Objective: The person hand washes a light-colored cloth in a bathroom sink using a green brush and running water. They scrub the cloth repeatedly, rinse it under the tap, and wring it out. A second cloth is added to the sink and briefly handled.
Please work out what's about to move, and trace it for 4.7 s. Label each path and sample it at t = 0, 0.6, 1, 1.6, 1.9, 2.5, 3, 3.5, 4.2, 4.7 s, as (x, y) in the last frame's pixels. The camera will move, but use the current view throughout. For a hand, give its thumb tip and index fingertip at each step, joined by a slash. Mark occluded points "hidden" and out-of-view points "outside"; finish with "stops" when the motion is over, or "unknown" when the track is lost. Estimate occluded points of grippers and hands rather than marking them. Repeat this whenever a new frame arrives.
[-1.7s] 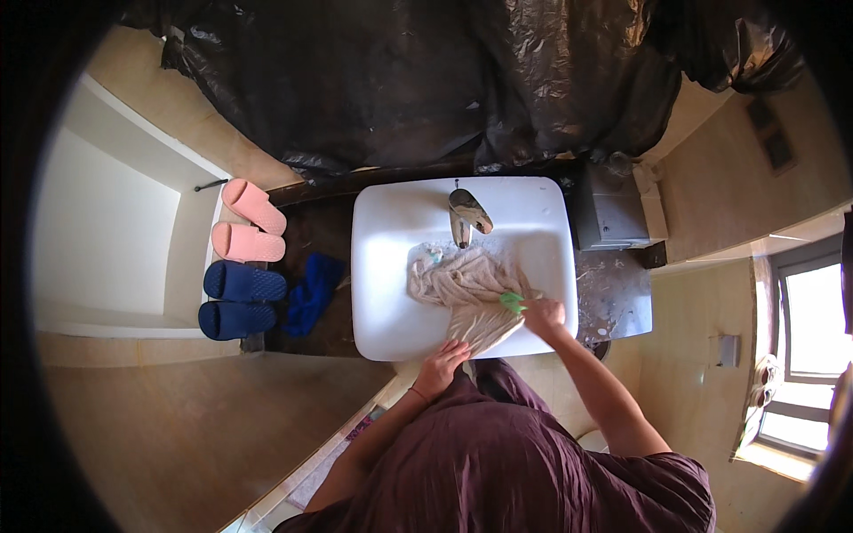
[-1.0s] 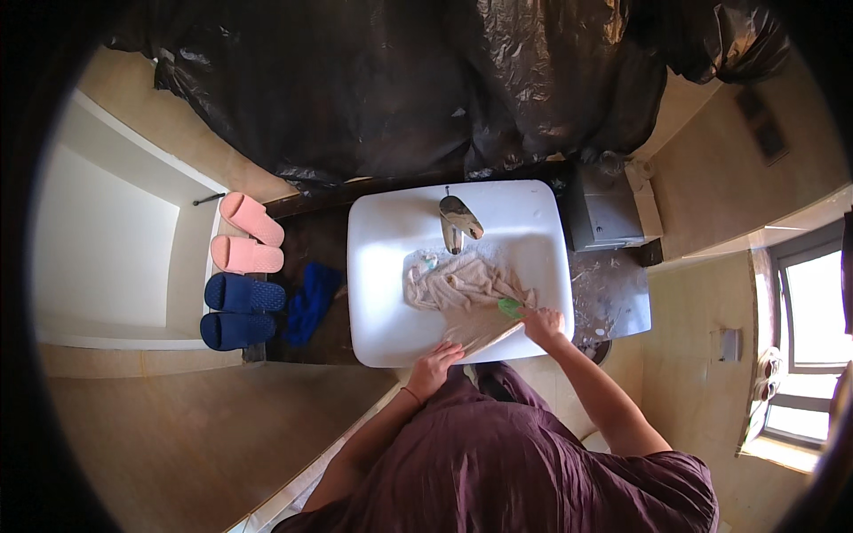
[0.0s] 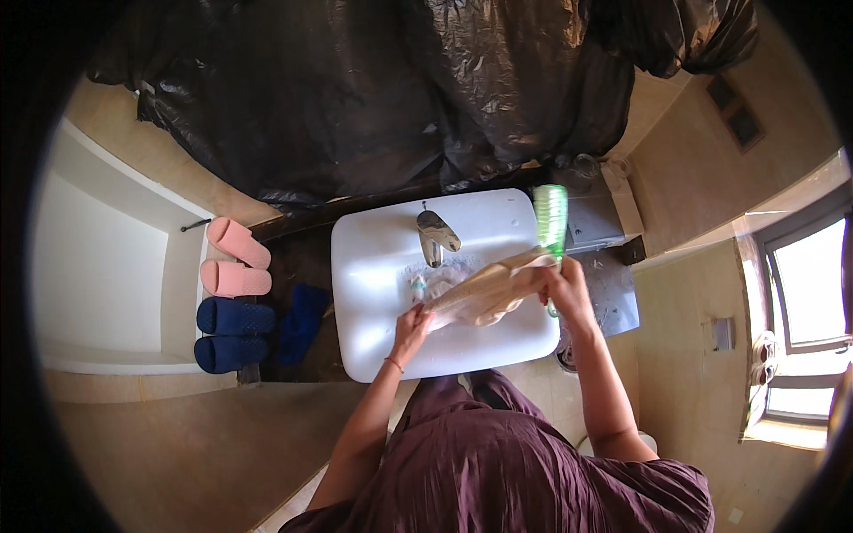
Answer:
beige cloth: (482, 290) (462, 309) (456, 298) (461, 282) (462, 304) (469, 309) (470, 309) (467, 308) (465, 302) (472, 319)
green scrubbing brush: (550, 237) (523, 295) (488, 293) (564, 264) (535, 295) (497, 326) (474, 357) (484, 334) (487, 309) (506, 316)
left hand: (430, 313)/(430, 311) (418, 289)/(414, 276) (460, 309)/(462, 305) (404, 285)/(416, 268) (443, 350)/(454, 337) (450, 373)/(459, 364) (446, 372)/(453, 364) (451, 375)/(458, 374) (492, 358)/(498, 348) (446, 335)/(456, 324)
right hand: (538, 265)/(533, 277) (520, 310)/(509, 318) (484, 293)/(467, 303) (547, 270)/(540, 275) (533, 315)/(550, 305) (502, 344)/(502, 332) (500, 362)/(495, 348) (497, 339)/(498, 333) (489, 328)/(498, 314) (526, 353)/(520, 331)

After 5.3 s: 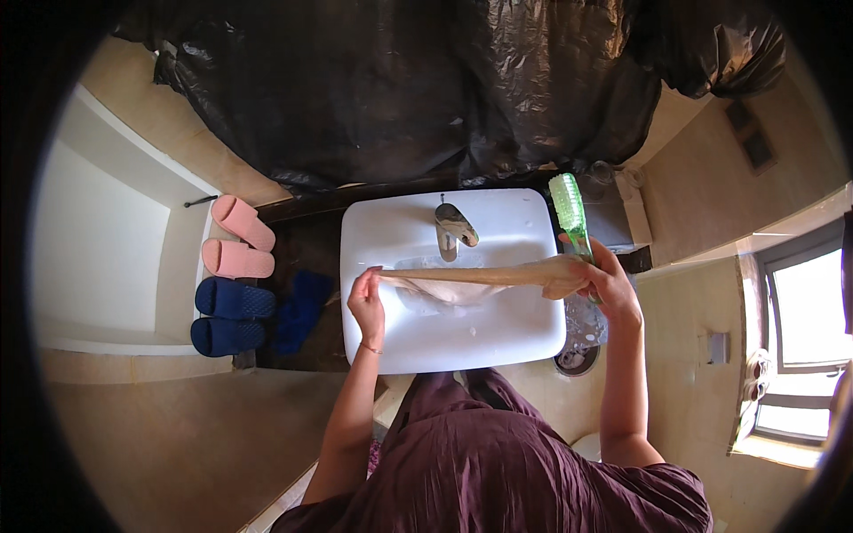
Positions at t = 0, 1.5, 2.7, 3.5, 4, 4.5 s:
beige cloth: (469, 280) (466, 307) (466, 299) (473, 284) (465, 308) (467, 312)
green scrubbing brush: (573, 220) (506, 316) (459, 286) (528, 217) (532, 289) (498, 326)
left hand: (375, 276)/(378, 271) (442, 374)/(444, 370) (462, 324)/(454, 314) (395, 295)/(393, 287) (427, 354)/(438, 344) (432, 373)/(446, 364)
right hand: (571, 264)/(563, 242) (506, 326)/(505, 320) (467, 321)/(475, 308) (530, 257)/(537, 249) (542, 317)/(550, 310) (508, 336)/(504, 329)

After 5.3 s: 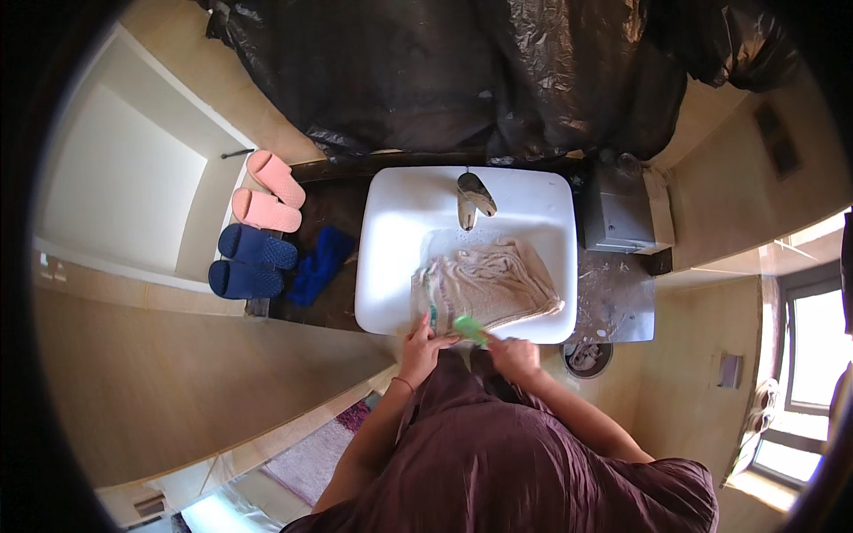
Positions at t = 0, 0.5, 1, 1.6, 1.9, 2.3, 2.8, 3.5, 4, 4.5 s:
beige cloth: (485, 286) (487, 286) (486, 287) (486, 286) (495, 276) (474, 271) (449, 229) (473, 280) stops
green scrubbing brush: (473, 330) (462, 327) (471, 327) (529, 309) (462, 290) (505, 226) (608, 156) (469, 322) (479, 324) (531, 312)
left hand: (438, 345)/(454, 338) (435, 340)/(443, 328) (433, 336)/(443, 329) (437, 332)/(443, 325) (460, 311)/(456, 306) (460, 291)/(457, 284) (388, 211)/(391, 205) (452, 344)/(465, 329) stops
right hand: (496, 344)/(497, 338) (486, 352)/(478, 331) (493, 346)/(489, 331) (527, 323)/(530, 309) (466, 323)/(484, 310) (495, 267)/(497, 266) (567, 190)/(565, 182) (489, 331)/(487, 320) (505, 334)/(507, 327) (533, 326)/(534, 318)

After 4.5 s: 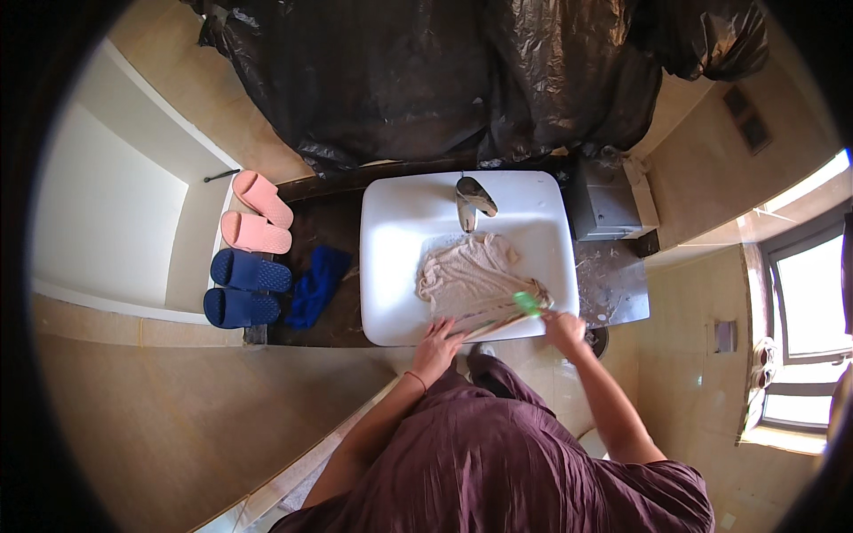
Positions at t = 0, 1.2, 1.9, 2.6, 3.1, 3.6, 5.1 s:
beige cloth: (476, 285) (477, 288) (465, 299) (476, 290) (476, 295) (470, 293) (469, 264)
green scrubbing brush: (532, 306) (531, 284) (504, 263) (536, 298) (535, 296) (516, 297) (559, 238)
left hand: (456, 344)/(465, 331) (458, 338)/(458, 329) (412, 305)/(406, 299) (437, 345)/(440, 342) (440, 357)/(443, 353) (439, 354)/(445, 345) (408, 270)/(402, 260)
right hand: (536, 319)/(534, 312) (534, 290)/(539, 286) (511, 288)/(515, 284) (544, 326)/(551, 314) (542, 307)/(544, 296) (522, 300)/(521, 297) (540, 266)/(549, 269)

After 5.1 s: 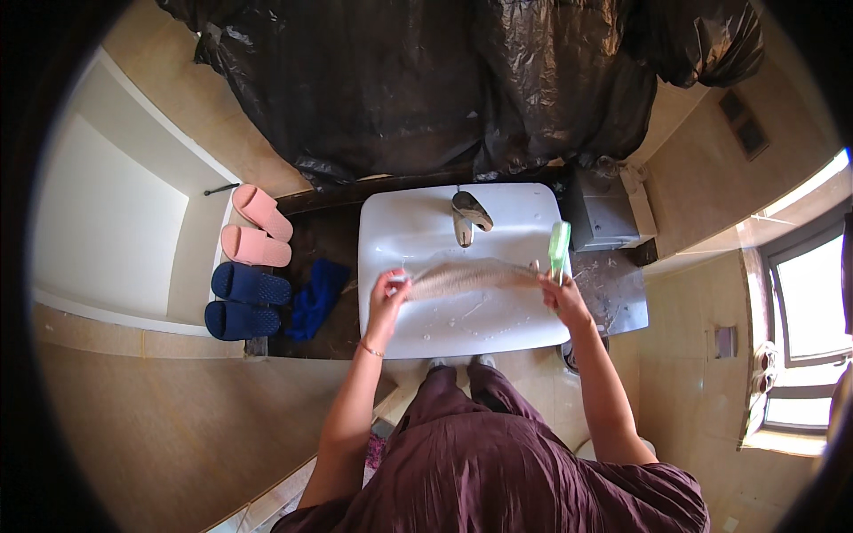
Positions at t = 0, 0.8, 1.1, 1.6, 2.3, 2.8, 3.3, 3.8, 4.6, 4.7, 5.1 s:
beige cloth: (469, 277) (468, 302) (465, 303) (466, 301) (474, 299) (462, 301) (453, 304) (459, 271) (460, 279) (451, 282) (448, 279)
green scrubbing brush: (558, 252) (549, 301) (484, 328) (507, 307) (518, 273) (474, 320) (505, 281) (495, 273) stops
left hand: (408, 283)/(403, 272) (431, 359)/(437, 345) (429, 363)/(434, 348) (435, 363)/(438, 347) (442, 311)/(438, 302) (458, 352)/(465, 347) (428, 304)/(424, 300) (423, 263)/(438, 255) (442, 272)/(456, 267) (430, 268)/(447, 267) (435, 254)/(458, 259)
right hand: (540, 279)/(549, 281) (553, 311)/(552, 304) (498, 338)/(500, 333) (516, 316)/(517, 310) (512, 291)/(513, 295) (489, 330)/(487, 317) (511, 285)/(513, 279) (483, 218)/(475, 238) (486, 256)/(474, 266) (470, 260)/(466, 260) (430, 270)/(438, 282)

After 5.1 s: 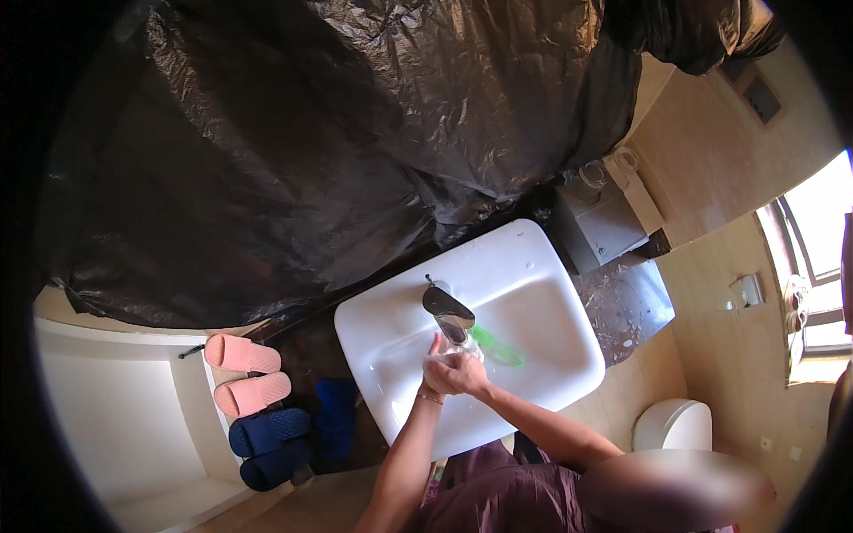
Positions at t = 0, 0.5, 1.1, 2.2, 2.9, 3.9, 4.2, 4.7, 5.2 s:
beige cloth: (456, 358) (464, 355) (465, 347) (457, 348) (460, 354) (479, 347) (472, 363) (454, 369) (521, 375)
left hand: (432, 334)/(459, 331) (441, 340)/(465, 332) (473, 344)/(473, 338) (449, 333)/(451, 333) (446, 335)/(445, 336) (464, 317)/(470, 310) (457, 341)/(466, 338) (443, 352)/(447, 357) (441, 348)/(444, 342)
right hand: (434, 363)/(447, 363) (458, 344)/(452, 332) (456, 345)/(465, 335) (456, 330)/(469, 335) (458, 334)/(453, 330) (460, 312)/(473, 315) (485, 328)/(486, 337) (451, 356)/(453, 355) (542, 360)/(528, 358)

